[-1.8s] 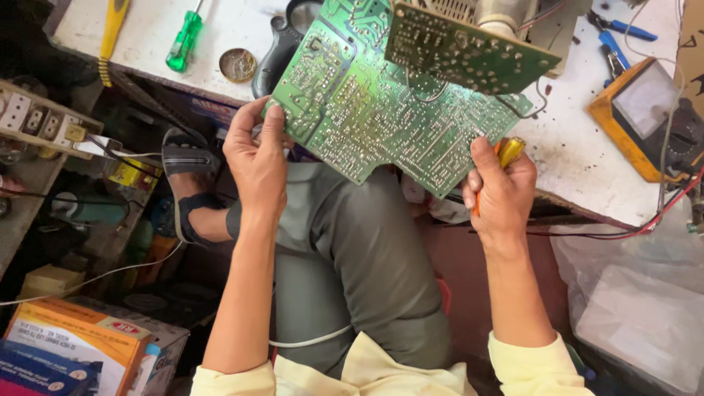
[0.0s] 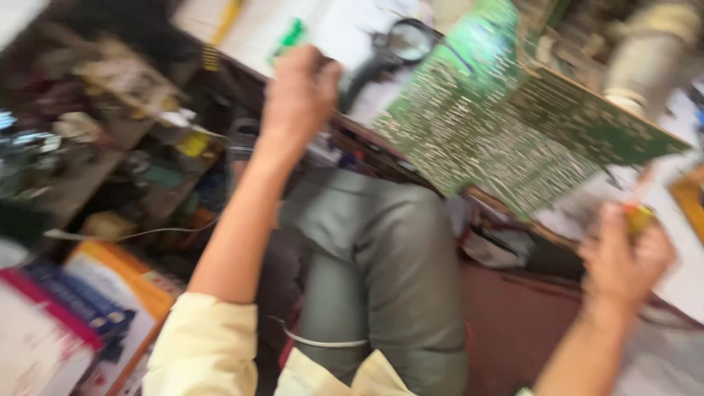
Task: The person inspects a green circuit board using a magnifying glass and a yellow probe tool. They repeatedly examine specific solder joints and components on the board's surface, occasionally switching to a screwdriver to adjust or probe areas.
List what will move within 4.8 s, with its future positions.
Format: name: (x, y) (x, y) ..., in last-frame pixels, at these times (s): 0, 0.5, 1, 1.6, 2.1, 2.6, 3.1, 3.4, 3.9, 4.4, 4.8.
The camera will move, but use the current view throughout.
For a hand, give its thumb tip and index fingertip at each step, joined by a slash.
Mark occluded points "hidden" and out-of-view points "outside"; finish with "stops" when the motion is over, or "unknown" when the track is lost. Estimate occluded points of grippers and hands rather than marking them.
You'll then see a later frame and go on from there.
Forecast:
black magnifying glass: (387, 55) (387, 55) (373, 50) (493, 208) (526, 209) stops
yellow probe screwdriver: (638, 218) hidden hidden (605, 300) (621, 268) (614, 254) (608, 259) stops
orange toothbrush: (637, 191) (633, 200) (628, 209) stops
left hand: (337, 66)/(321, 66) (341, 50)/(323, 40) (353, 63)/(337, 39) (465, 238)/(450, 226) (497, 240)/(482, 217) (492, 241)/(477, 215) (491, 243)/(475, 217) (498, 238)/(479, 213) stops

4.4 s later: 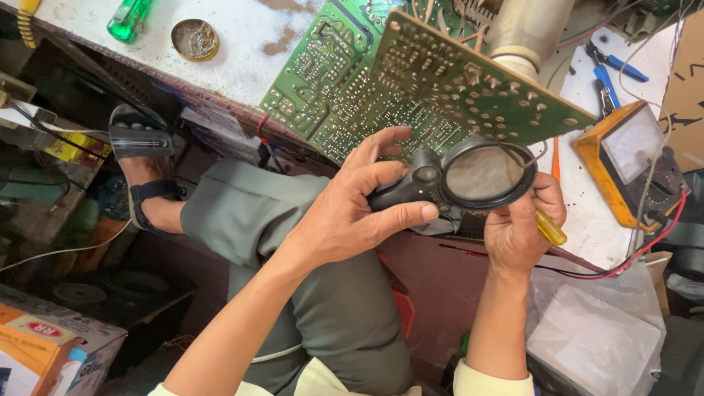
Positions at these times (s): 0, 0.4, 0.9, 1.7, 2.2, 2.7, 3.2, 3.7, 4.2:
black magnifying glass: (455, 180) (455, 179) (449, 185) (442, 193) (429, 201) (427, 203) (426, 202) (427, 199) (445, 204)
left hand: (429, 221)/(411, 189) (426, 221)/(410, 188) (421, 223)/(408, 195) (414, 230)/(403, 198) (401, 239)/(393, 207) (399, 240)/(392, 209) (398, 239)/(390, 208) (399, 237)/(391, 205) (416, 240)/(399, 216)

